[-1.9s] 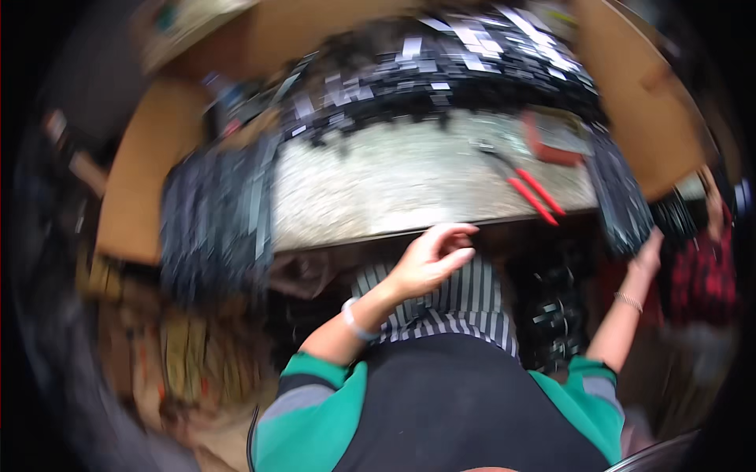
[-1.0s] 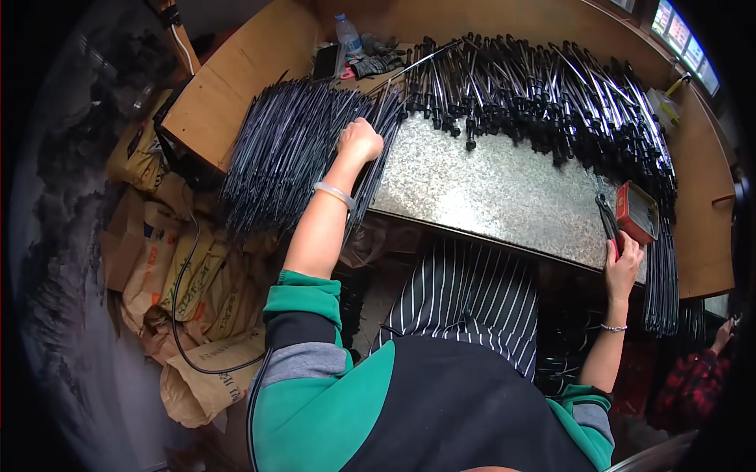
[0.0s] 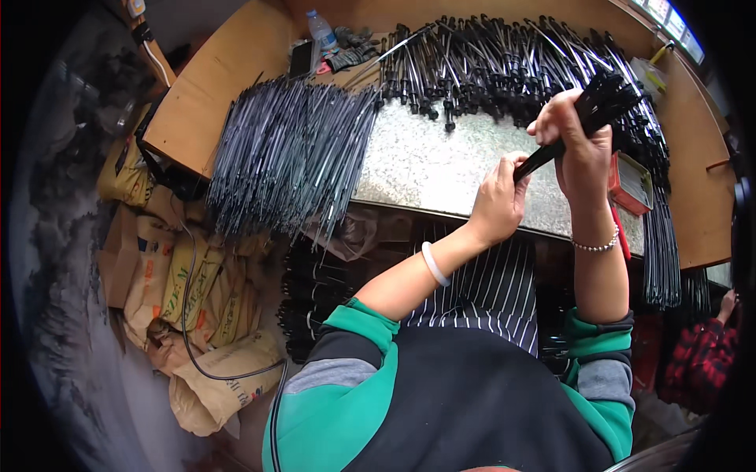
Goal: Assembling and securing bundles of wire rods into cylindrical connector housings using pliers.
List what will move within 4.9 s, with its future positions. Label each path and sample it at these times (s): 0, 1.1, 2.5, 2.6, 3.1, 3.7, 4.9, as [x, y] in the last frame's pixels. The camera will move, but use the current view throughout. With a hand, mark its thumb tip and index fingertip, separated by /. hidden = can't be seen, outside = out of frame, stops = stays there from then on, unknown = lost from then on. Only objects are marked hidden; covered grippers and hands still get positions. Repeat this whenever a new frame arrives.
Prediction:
bundle of thin black rods: [567, 132] [540, 226] [544, 201] [545, 199] [549, 185] [580, 201] [620, 180]
left hand: [527, 179]/[521, 158] [530, 287]/[527, 311] [548, 259]/[555, 268] [543, 250]/[551, 263] [551, 249]/[550, 266] [581, 289]/[577, 293] [632, 119]/[633, 92]
right hand: [563, 91]/[556, 120] [586, 252]/[584, 252] [570, 230]/[562, 225] [581, 228]/[575, 220] [631, 246]/[623, 230] [605, 241]/[598, 225] [655, 236]/[644, 226]

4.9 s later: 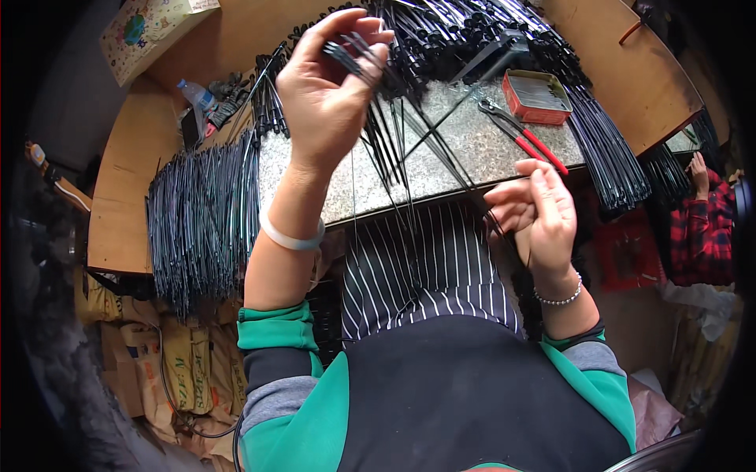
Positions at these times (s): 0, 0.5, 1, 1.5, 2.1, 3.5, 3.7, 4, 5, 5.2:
bundle of thin black rods: [419, 136] [449, 141] [483, 131] [496, 143] [469, 156] [480, 139] [476, 136] [473, 131] [465, 125] [468, 127]
left hand: [381, 48]/[365, 13] [425, 69]/[399, 34] [360, 129]/[338, 104] [386, 240]/[409, 254] [494, 300]/[487, 308] [483, 127]/[493, 110] [479, 125]/[487, 109] [478, 131]/[478, 111] [468, 129]/[494, 121] [475, 132]/[496, 125]
right hand: [542, 171]/[518, 166] [498, 198]/[469, 196] [519, 183]/[496, 178] [504, 173]/[479, 157] [490, 194]/[462, 184] [482, 131]/[479, 118] [479, 132]/[475, 120] [461, 132]/[457, 122] [521, 78]/[521, 75] [518, 86]/[517, 81]

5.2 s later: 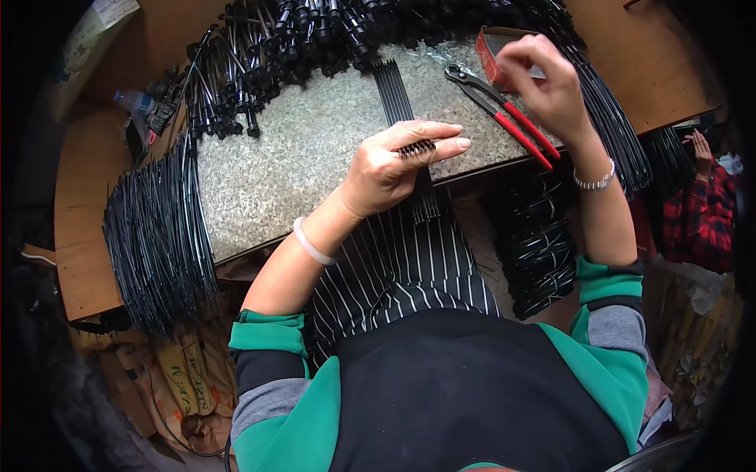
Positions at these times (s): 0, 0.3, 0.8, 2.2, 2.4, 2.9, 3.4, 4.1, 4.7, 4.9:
bundle of thin black rods: [413, 151] [424, 148] [424, 149] [419, 155] [416, 156] [414, 160] [413, 162] [415, 161] [420, 178] [420, 187]
thin silver binding wire: [502, 65] [455, 136] [444, 142] [430, 153] [424, 155] [422, 159] [418, 162] [406, 163] [450, 220] [483, 232]
left hand: [426, 154]/[463, 146] [440, 149]/[470, 143] [443, 151]/[467, 149] [436, 162]/[458, 159] [435, 158]/[454, 156] [434, 162]/[448, 161] [430, 167]/[444, 163] [434, 170]/[447, 158] [428, 189]/[439, 164] [429, 209]/[452, 182]
right hand: [505, 67]/[502, 59] [475, 150]/[467, 135] [465, 151]/[457, 138] [470, 162]/[442, 149] [468, 167]/[435, 152] [468, 169]/[436, 152] [461, 176]/[431, 156] [455, 179]/[414, 161] [478, 159]/[478, 147] [529, 60]/[530, 51]

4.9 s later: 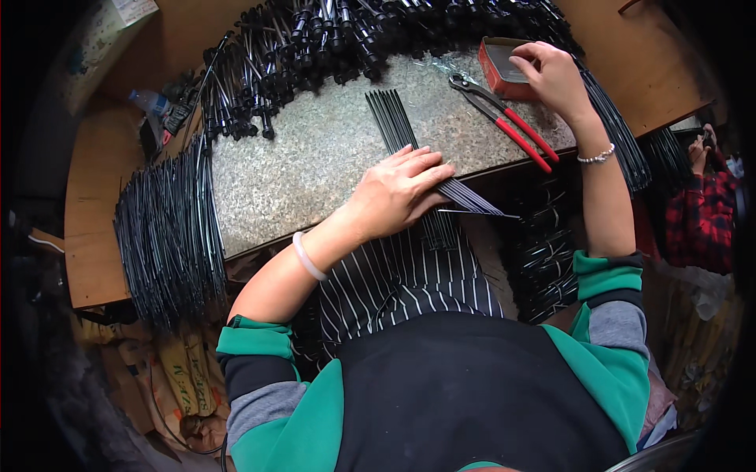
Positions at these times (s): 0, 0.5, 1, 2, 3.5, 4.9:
bundle of thin black rods: [419, 175] [413, 197] [406, 221] [420, 213] [424, 211] [369, 249]
thin silver binding wire: [477, 214] [439, 260] [444, 281] [420, 210] [463, 268] [323, 332]
thin silver binding wire: hidden hidden [503, 111] [446, 262] hidden [423, 169]
left hand: [428, 194]/[448, 169] [408, 245]/[437, 188] [410, 241]/[434, 217] [430, 203]/[437, 191] [427, 262]/[453, 203] [383, 299]/[388, 248]
right hand: [514, 62]/[514, 55] [519, 71]/[520, 65] [503, 109]/[506, 106] [441, 266]/[447, 247] [479, 240]/[487, 231] [449, 181]/[440, 173]

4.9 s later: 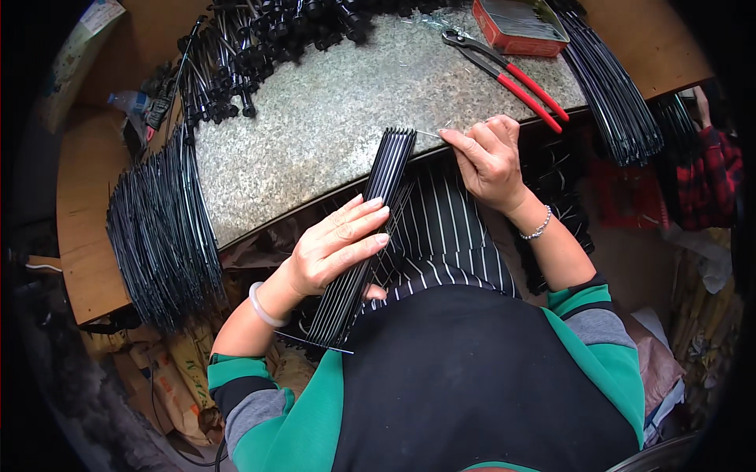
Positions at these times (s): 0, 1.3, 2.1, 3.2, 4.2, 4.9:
bundle of thin black rods: [364, 236] [358, 247] [269, 366] [258, 257] [332, 379] [294, 342]
thin silver binding wire: [315, 342] [298, 342] [258, 424] [243, 202] [289, 307] [215, 247]
thin silver binding wire: [425, 133] [410, 147] [307, 274] [234, 315] [338, 435] [330, 431]
metal shaft with black cylindrical hub: [181, 65] [181, 65] [181, 65] [142, 94] [332, 210] [353, 211]
left hand: [386, 295]/[387, 234] [372, 308]/[385, 255] [295, 428]/[296, 364] [85, 127]/[89, 127] [125, 397]/[81, 300] [153, 370]/[114, 289]
right hand: [457, 147]/[447, 137] [442, 158]/[420, 144] [380, 312]/[331, 230] [235, 296]/[242, 261] [319, 410]/[308, 371] [283, 380]/[287, 350]

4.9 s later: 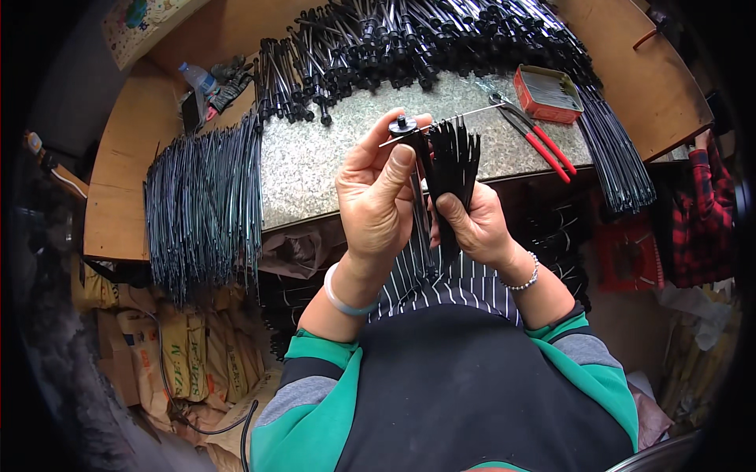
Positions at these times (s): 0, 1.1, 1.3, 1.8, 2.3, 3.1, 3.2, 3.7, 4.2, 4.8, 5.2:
bundle of thin black rods: [452, 183] [463, 176] [476, 169] [491, 171] [486, 165] [495, 177] [493, 177] [500, 180] [479, 178] [470, 199] [407, 187]
thin silver binding wire: [442, 123] [475, 125] [484, 119] [502, 129] [499, 124] [500, 130] [501, 130] [502, 137] [481, 144] [487, 195] [422, 172]
thin silver binding wire: [439, 278] [455, 239] hidden hidden hidden hidden hidden hidden hidden hidden [443, 227]
metal shaft with black cylindrical hub: [416, 201] [434, 193] [438, 188] [442, 191] [443, 187] [443, 198] [442, 197] [448, 199] [436, 196] [435, 218] [395, 196]
left hand: [401, 146]/[394, 106] [435, 119]/[458, 109] [455, 122]/[445, 94] [478, 130]/[467, 108] [485, 127]/[486, 109] [485, 143]/[480, 117] [483, 136]/[477, 111] [476, 139]/[492, 120] [435, 132]/[492, 111] [490, 178]/[488, 158] [432, 162]/[435, 147]
right hand: [442, 202]/[427, 208] [455, 181]/[450, 164] [458, 172]/[462, 155] [485, 167]/[478, 153] [478, 167]/[476, 156] [501, 164]/[502, 155] [502, 163]/[503, 154] [505, 176]/[501, 167] [486, 194]/[471, 190] [500, 193]/[502, 189] [535, 145]/[545, 141]

